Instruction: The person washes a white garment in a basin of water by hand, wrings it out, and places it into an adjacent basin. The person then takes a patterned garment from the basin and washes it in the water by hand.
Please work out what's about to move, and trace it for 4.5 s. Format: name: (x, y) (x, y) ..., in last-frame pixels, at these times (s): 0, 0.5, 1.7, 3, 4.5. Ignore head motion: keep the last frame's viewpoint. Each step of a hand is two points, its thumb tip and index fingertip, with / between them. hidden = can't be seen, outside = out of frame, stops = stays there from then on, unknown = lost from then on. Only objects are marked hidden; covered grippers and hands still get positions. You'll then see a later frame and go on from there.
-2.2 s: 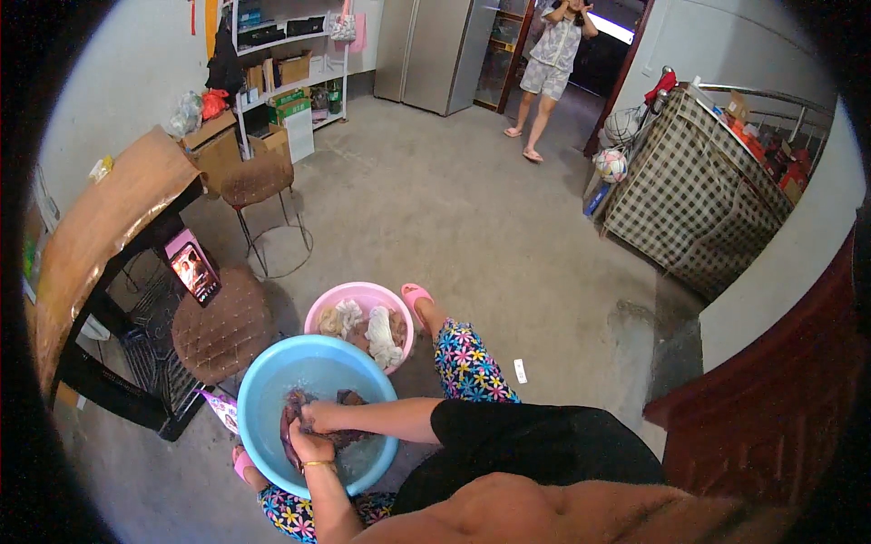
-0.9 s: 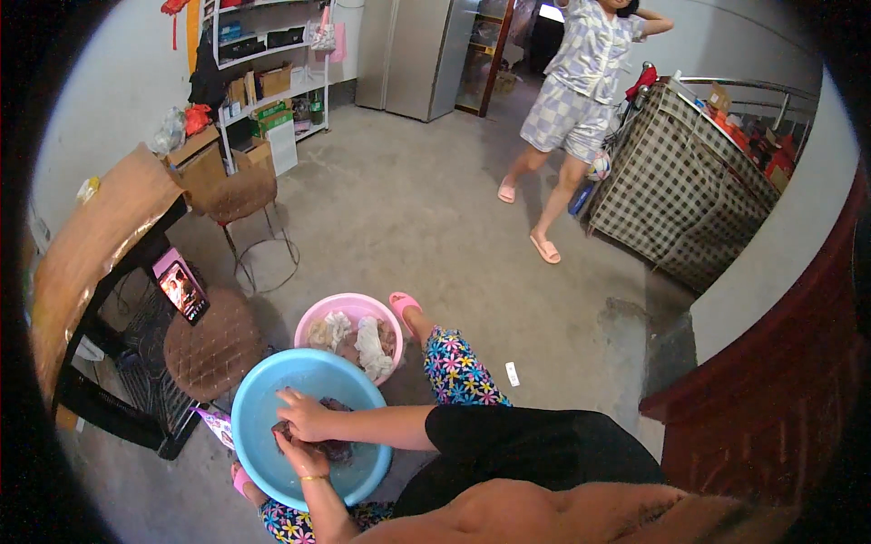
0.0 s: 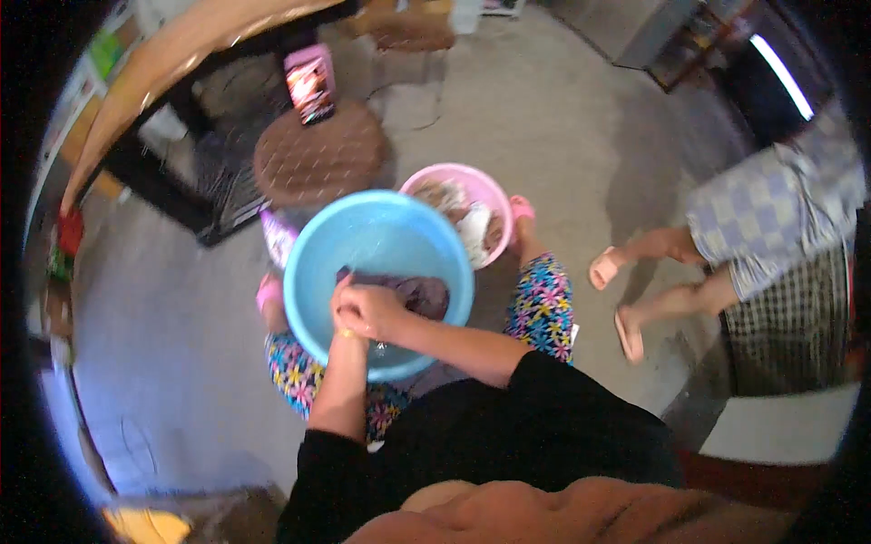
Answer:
dark purple patterned garment: (403, 294) (385, 319) (384, 310) (391, 291) (391, 299)
left hand: (338, 283)/(354, 276) (344, 277)/(359, 268) (343, 278)/(359, 270) (347, 274)/(358, 266) (360, 281)/(364, 268)
right hand: (342, 316)/(348, 311) (341, 272)/(346, 270) (364, 287)/(356, 272) (376, 289)/(361, 266) (394, 268)/(392, 251)

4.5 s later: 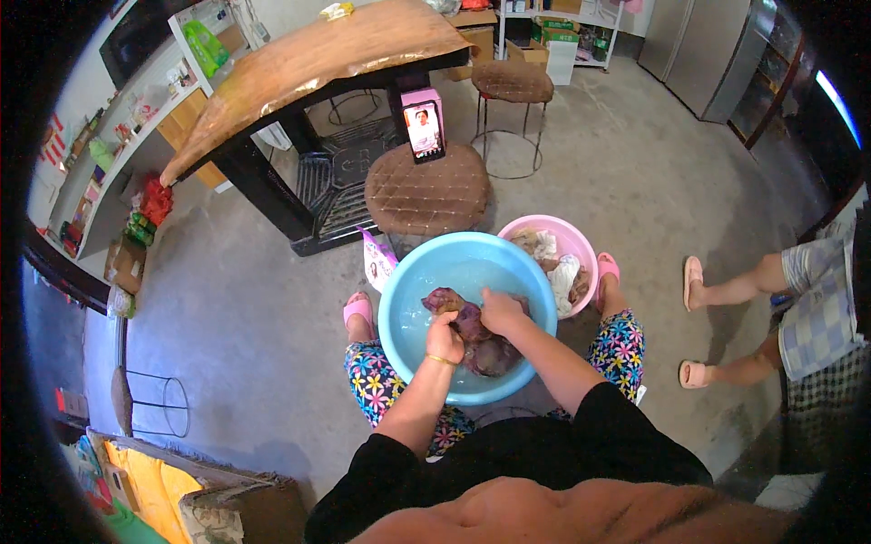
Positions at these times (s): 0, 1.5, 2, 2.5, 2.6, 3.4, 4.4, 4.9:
right hand: (484, 305)/(484, 290) (433, 330)/(444, 327) (483, 307)/(481, 284) (466, 312)/(459, 290) (467, 307)/(462, 288) (446, 309)/(453, 311) (462, 311)/(458, 300) (438, 342)/(443, 337)

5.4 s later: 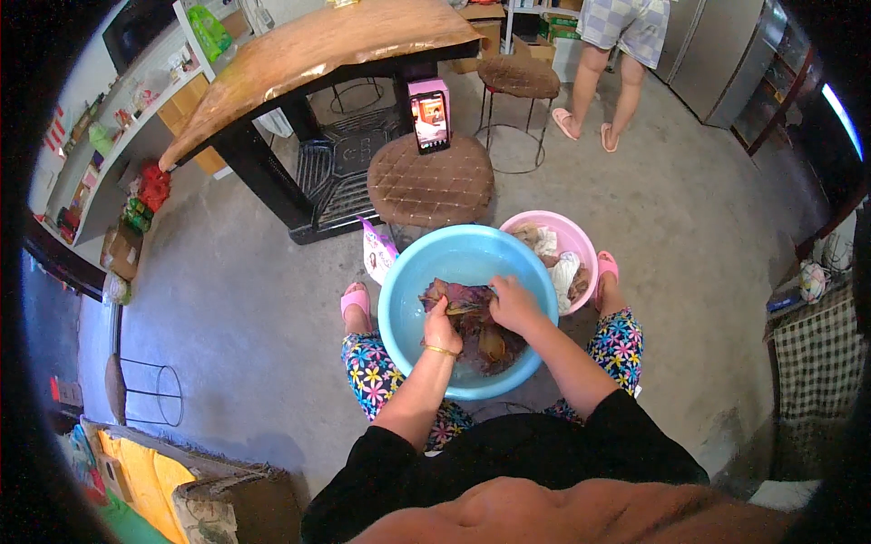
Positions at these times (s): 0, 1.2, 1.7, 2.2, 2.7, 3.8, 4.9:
dark purple patterned garment: (476, 322) (476, 325) (471, 325) (474, 336) (487, 333) (478, 329) (459, 353)
left hand: (442, 298)/(451, 291) (448, 308)/(457, 314) (450, 297)/(462, 291) (438, 299)/(458, 292) (444, 302)/(457, 306) (437, 297)/(454, 289) (451, 306)/(462, 305)
right hand: (493, 302)/(489, 285) (441, 329)/(442, 324) (487, 298)/(491, 298) (464, 311)/(457, 296) (455, 329)/(455, 319) (465, 320)/(455, 295) (439, 311)/(444, 306)

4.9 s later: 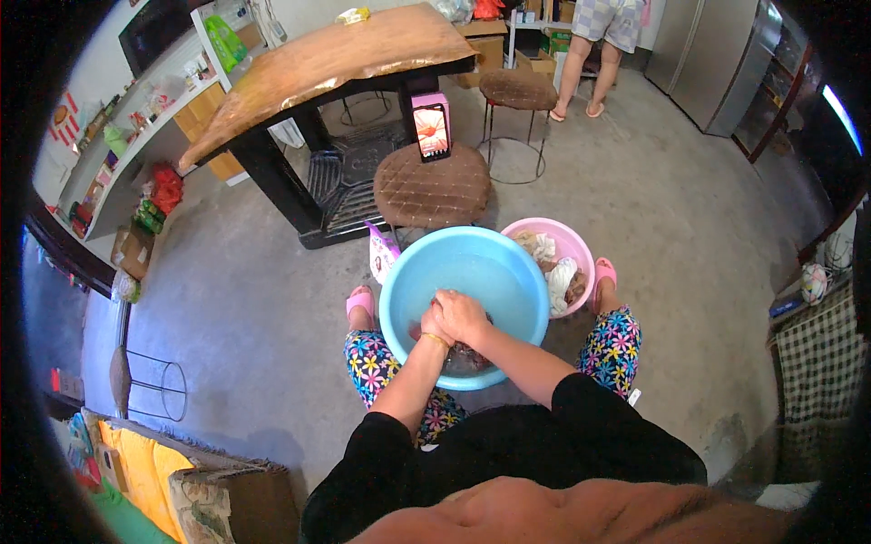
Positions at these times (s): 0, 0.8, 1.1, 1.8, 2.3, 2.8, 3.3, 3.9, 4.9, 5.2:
dark purple patterned garment: (457, 348) (444, 328) (459, 315) (453, 290) (465, 291) (482, 295) (472, 294) (467, 292) (470, 289) (484, 309)
left hand: (451, 303)/(462, 303) (441, 299)/(442, 295) (427, 272)/(430, 263) (415, 236)/(422, 223) (408, 279)/(413, 275) (450, 289)/(425, 262) (424, 252)/(429, 247) (394, 291)/(393, 278) (415, 273)/(416, 256) (487, 293)/(488, 272)
right hand: (438, 305)/(444, 302) (477, 312)/(478, 307) (491, 283)/(488, 280) (474, 272)/(466, 267) (501, 242)/(497, 243) (494, 257)/(486, 255) (496, 269)/(479, 261) (526, 241)/(512, 232) (502, 252)/(493, 247) (485, 283)/(476, 273)

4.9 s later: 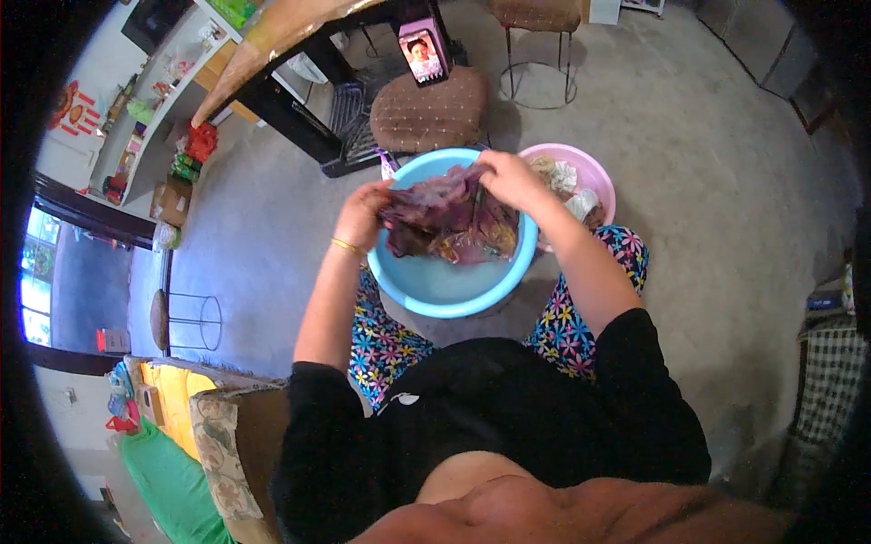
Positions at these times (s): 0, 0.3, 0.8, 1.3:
dark purple patterned garment: (446, 218) (455, 239) (424, 180) (453, 223)
left hand: (388, 201)/(393, 184) (462, 223)/(466, 199) (387, 141)/(402, 135) (439, 215)/(442, 208)
right hand: (481, 178)/(473, 173) (454, 212)/(444, 200) (474, 176)/(471, 170) (477, 214)/(475, 204)

